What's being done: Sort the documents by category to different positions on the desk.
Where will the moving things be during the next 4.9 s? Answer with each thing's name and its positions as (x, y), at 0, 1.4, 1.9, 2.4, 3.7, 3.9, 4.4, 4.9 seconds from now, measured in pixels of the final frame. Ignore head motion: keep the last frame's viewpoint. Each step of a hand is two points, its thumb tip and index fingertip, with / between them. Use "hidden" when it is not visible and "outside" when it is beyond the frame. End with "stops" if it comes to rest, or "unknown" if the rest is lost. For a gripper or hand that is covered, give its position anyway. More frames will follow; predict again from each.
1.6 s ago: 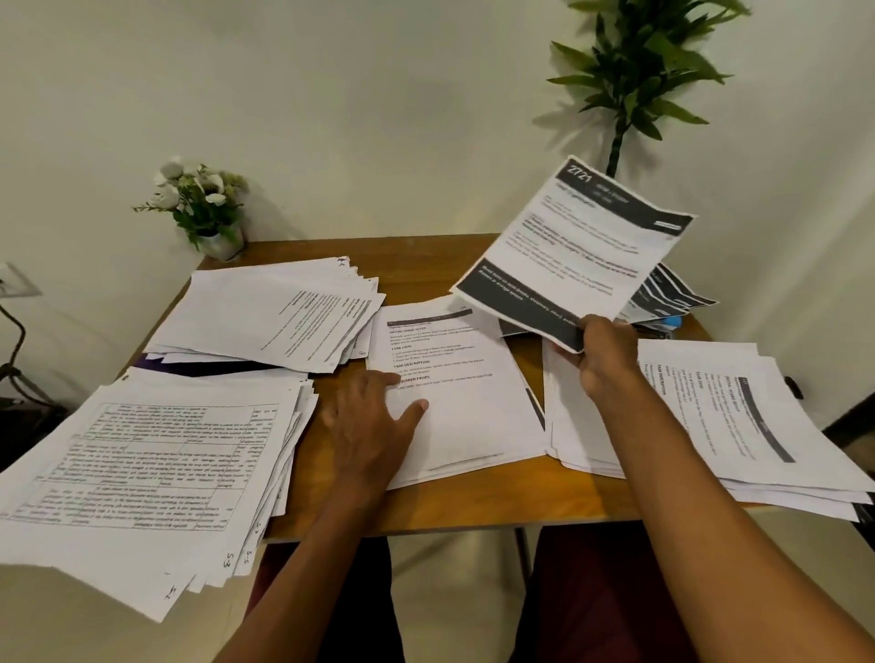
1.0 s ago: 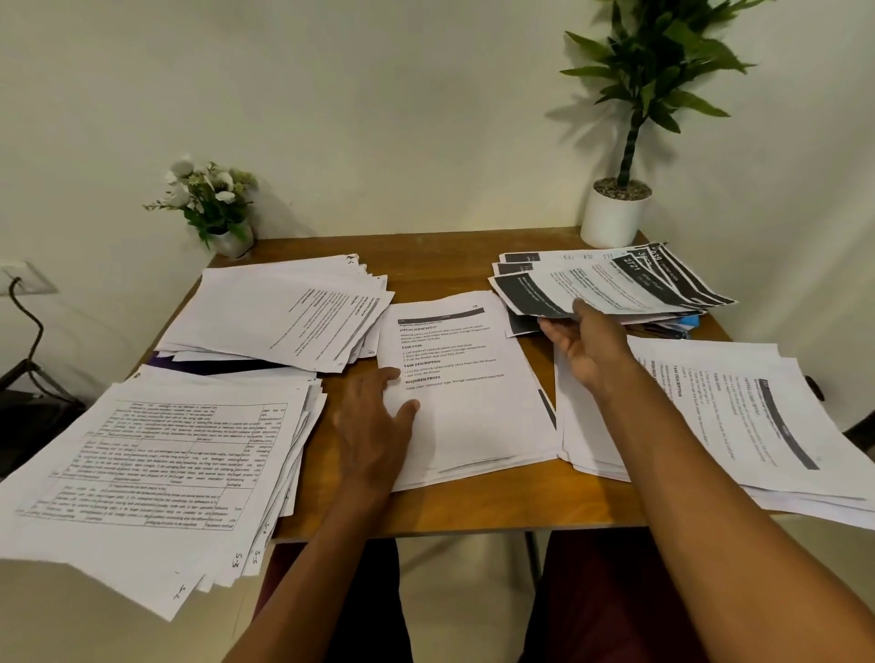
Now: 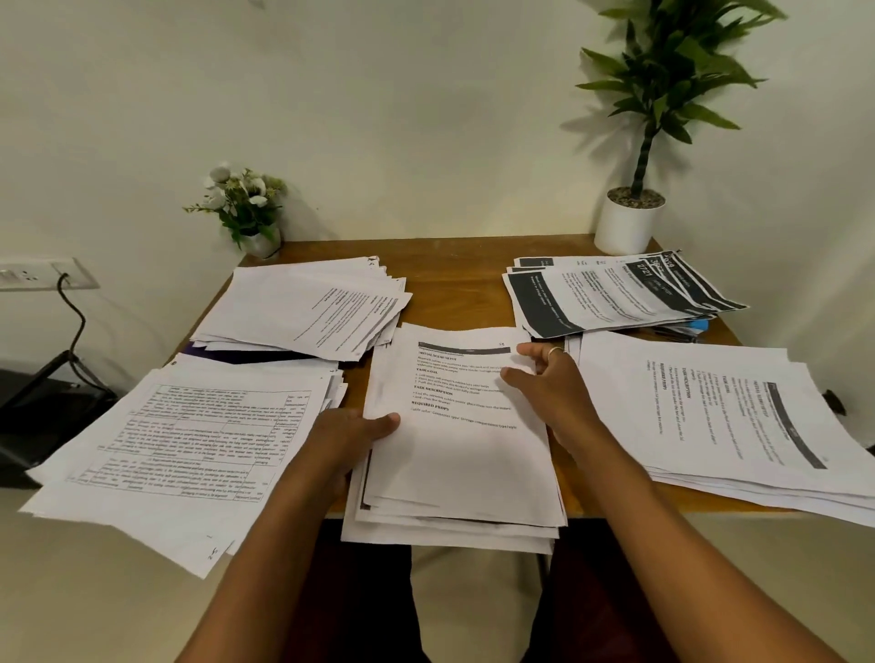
white sheet with thin header: (459, 421) (577, 366) (696, 413) (715, 414) hidden hidden hidden hidden
white sheet with thin header: hidden (452, 413) (487, 414) (494, 426) (702, 429) (694, 422) stops
stack of mixed printed sheets: (454, 440) (457, 436) (477, 428) (478, 441) (463, 438) stops
left hand: (401, 410)/(383, 427) (415, 409)/(411, 404) (422, 413)/(416, 403) (425, 421)/(417, 405) (407, 412)/(405, 404) (408, 413)/(406, 405) (414, 412)/(409, 406) (413, 409)/(409, 408)
right hand: (501, 366)/(519, 347) (667, 358)/(667, 352) (741, 445)/(811, 433) (543, 387)/(555, 364) (744, 448)/(835, 425) (718, 428)/(800, 393) (524, 393)/(530, 366) (511, 388)/(523, 377)

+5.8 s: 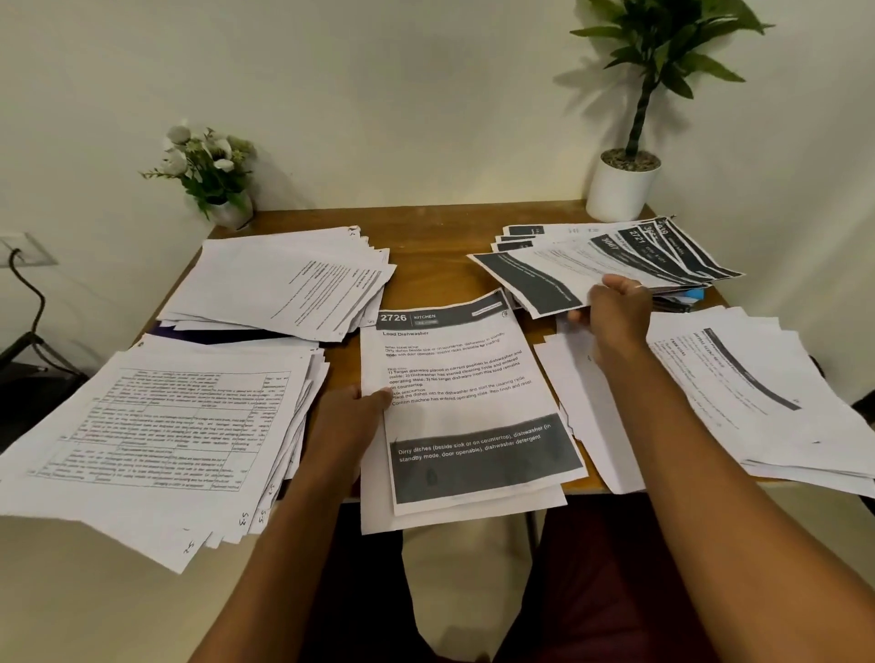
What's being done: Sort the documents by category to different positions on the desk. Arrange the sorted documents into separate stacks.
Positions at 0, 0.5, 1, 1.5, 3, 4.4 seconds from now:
dark-banded sheet 2726: (468, 396) (475, 402) (466, 410) (454, 415) (588, 268) (588, 268)
white sheet with thin header: hidden hidden hidden hidden (446, 415) (682, 386)
stack of mixed printed sheets: (462, 416) (466, 420) (456, 429) (445, 428) hidden hidden
left hand: (390, 385)/(392, 390) (401, 397)/(391, 391) (388, 407)/(390, 378) (380, 384)/(385, 381) (373, 385)/(384, 385) (439, 369)/(442, 373)
right hand: (592, 299)/(600, 280) (562, 301)/(617, 265) (505, 350)/(519, 337) (493, 373)/(499, 363) (558, 331)/(552, 333) (742, 412)/(790, 398)

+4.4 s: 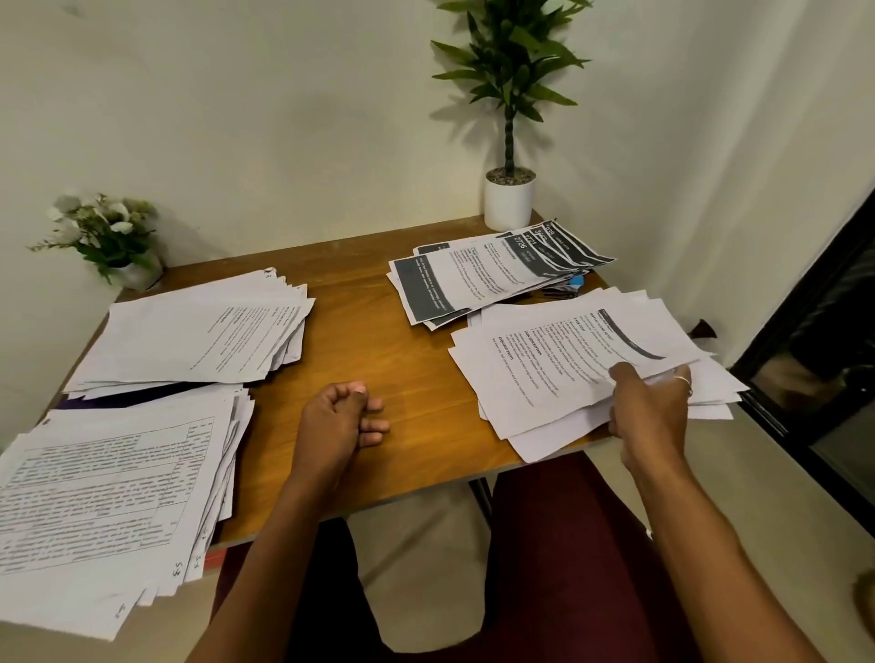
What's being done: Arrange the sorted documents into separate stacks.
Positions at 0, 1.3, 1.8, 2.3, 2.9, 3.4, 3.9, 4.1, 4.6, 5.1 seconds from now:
white sheet with thin header: (571, 358) (581, 367) (575, 374) (533, 359) (392, 391) (391, 374) (419, 376) (513, 393) (571, 398) (573, 389)
stack of thin-header sheets: (602, 390) (601, 377) (578, 382) (535, 372) (397, 404) (393, 396) (379, 418) (379, 423) (391, 422) (387, 423)
left hand: (361, 385)/(366, 388) (362, 388)/(367, 390) (361, 388)/(366, 388) (354, 369)/(367, 380) (330, 369)/(325, 364) (314, 360)/(283, 339) (311, 374)/(300, 354) (304, 381)/(294, 366) stops
right hand: (616, 369)/(653, 351) (627, 396)/(647, 415) (666, 370)/(672, 361) (620, 347)/(616, 332) (427, 342)/(439, 316) (432, 326)/(448, 312) (475, 315)/(472, 314) (535, 324)/(532, 331) (476, 367)/(485, 333) (408, 368)/(424, 337)

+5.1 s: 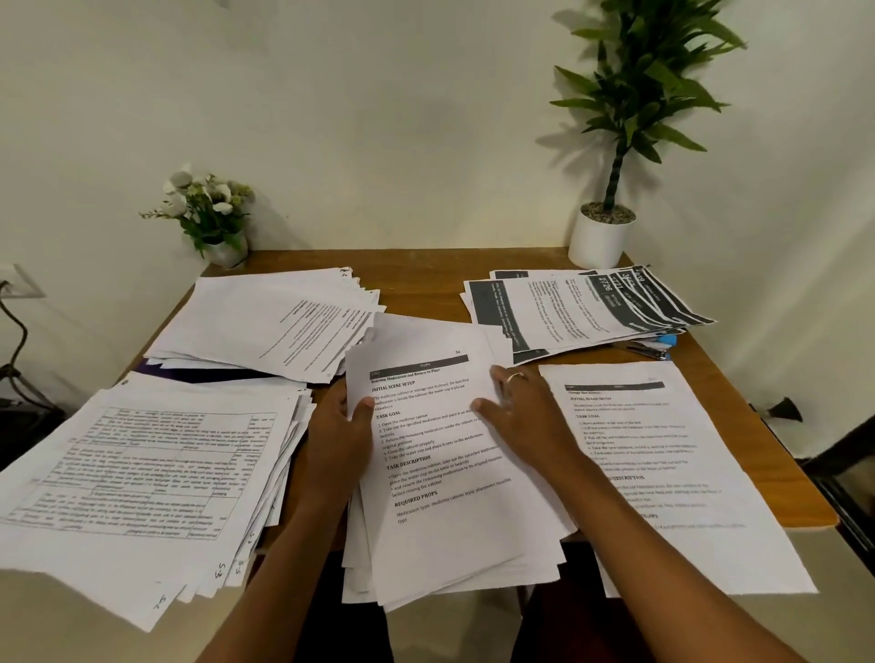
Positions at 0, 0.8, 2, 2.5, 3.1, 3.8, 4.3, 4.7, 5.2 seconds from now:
stack of thin-header sheets: (444, 458) (446, 458) (448, 469) (471, 449) (511, 459) (454, 474) (451, 448) stops
white sheet with short text: hidden hidden hidden (354, 453) (365, 421) (434, 474) (457, 505) (468, 502) (469, 501)
left hand: (368, 399)/(362, 381) (370, 394)/(335, 354) (367, 385)/(369, 391) (321, 351)/(331, 370) (281, 304)/(296, 309) (361, 376)/(354, 361) (394, 392)/(323, 356) (394, 400)/(377, 392) (393, 403)/(387, 407)
right hand: (474, 402)/(494, 371) (497, 384)/(499, 380) (472, 386)/(484, 383) (520, 366)/(528, 354) (519, 367)/(521, 358) (483, 358)/(472, 369) (479, 410)/(467, 399) (500, 377)/(488, 376) (492, 367)/(509, 344)

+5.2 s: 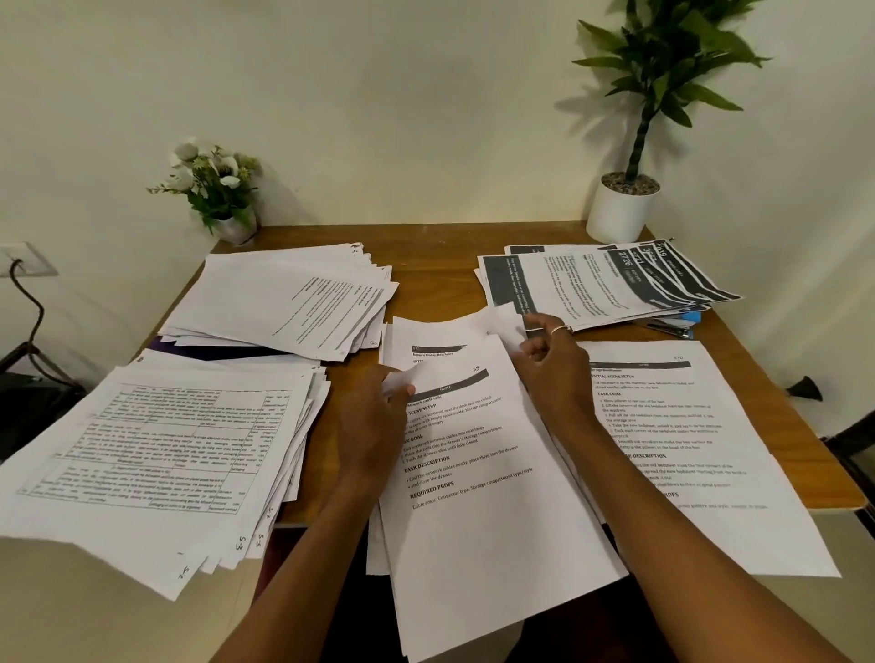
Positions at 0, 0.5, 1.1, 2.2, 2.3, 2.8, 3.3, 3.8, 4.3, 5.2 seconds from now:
stack of thin-header sheets: (465, 431) (465, 456) (467, 497) (472, 437) (474, 436) (473, 435) (478, 461) (471, 453) (471, 452) (465, 444)
white sheet with short text: (485, 478) (482, 470) (488, 511) hidden hidden hidden hidden hidden hidden hidden
white sheet with thin header: hidden (556, 315) (529, 321) (480, 471) (482, 471) (487, 469) (485, 458) (483, 450) (482, 452) hidden
white sheet with thin header: hidden hidden hidden hidden hidden hidden (521, 334) (554, 261) (592, 202) (473, 475)
left hand: (408, 381)/(403, 385) (401, 376)/(387, 368) (404, 377)/(398, 374) (400, 393)/(406, 389) (400, 396)/(407, 393) (398, 394)/(402, 384) (400, 390)/(382, 359) (400, 388)/(358, 332) (399, 389)/(356, 330) (394, 372)/(399, 370)
right hand: (509, 345)/(526, 321) (619, 256)/(624, 252) (598, 257)/(609, 235) (531, 354)/(528, 340) (545, 360)/(534, 340) (520, 351)/(527, 335) (563, 299)/(559, 301) (637, 192)/(640, 218) (734, 154)/(724, 198) (485, 375)/(497, 378)

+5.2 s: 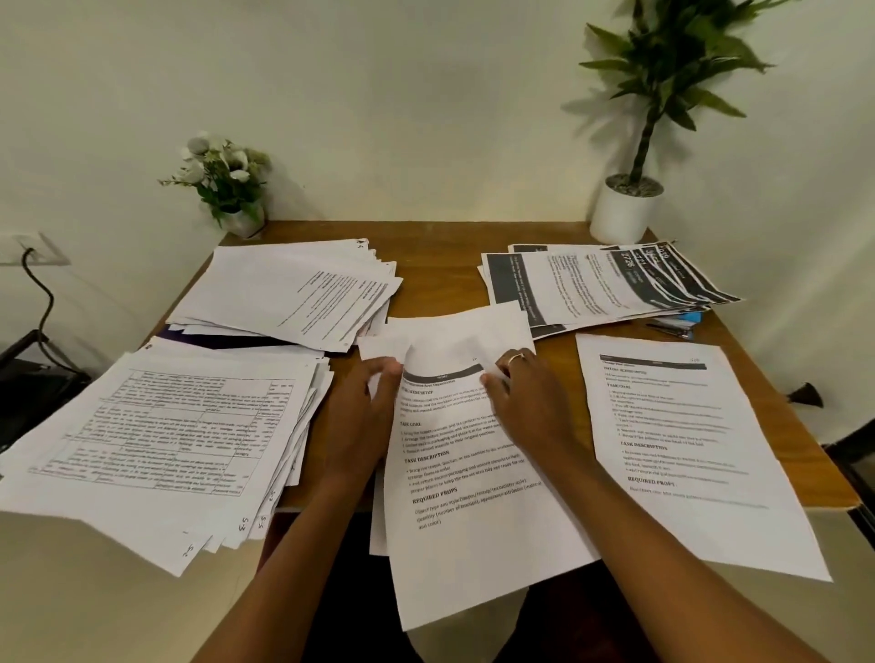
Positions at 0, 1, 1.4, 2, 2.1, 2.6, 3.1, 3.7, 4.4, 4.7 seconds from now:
stack of thin-header sheets: (465, 437) (462, 432) (459, 434) (464, 427) (464, 424) (477, 437) (471, 438) (545, 517) (470, 440) (464, 432)
white sheet with thin header: (472, 468) (442, 519) (439, 518) (441, 515) (441, 511) (470, 428) (464, 427) hidden hidden hidden
white sheet with dense text: hidden hidden hidden hidden hidden (544, 304) (483, 279) (442, 340) (463, 443) (457, 467)
left hand: (396, 364)/(401, 363) (387, 413)/(394, 428) (390, 419)/(398, 429) (393, 416)/(400, 427) (395, 416)/(399, 427) (376, 374)/(387, 388) (372, 372)/(382, 371) (379, 393)/(371, 406) (403, 368)/(405, 372) (369, 388)/(394, 392)
right hand: (486, 370)/(497, 373) (518, 355)/(524, 340) (530, 345)/(523, 361) (525, 359)/(524, 373) (521, 337)/(516, 347) (586, 256)/(594, 251) (516, 249)/(510, 230) (504, 238)/(510, 224) (478, 364)/(493, 358) (531, 328)/(522, 335)

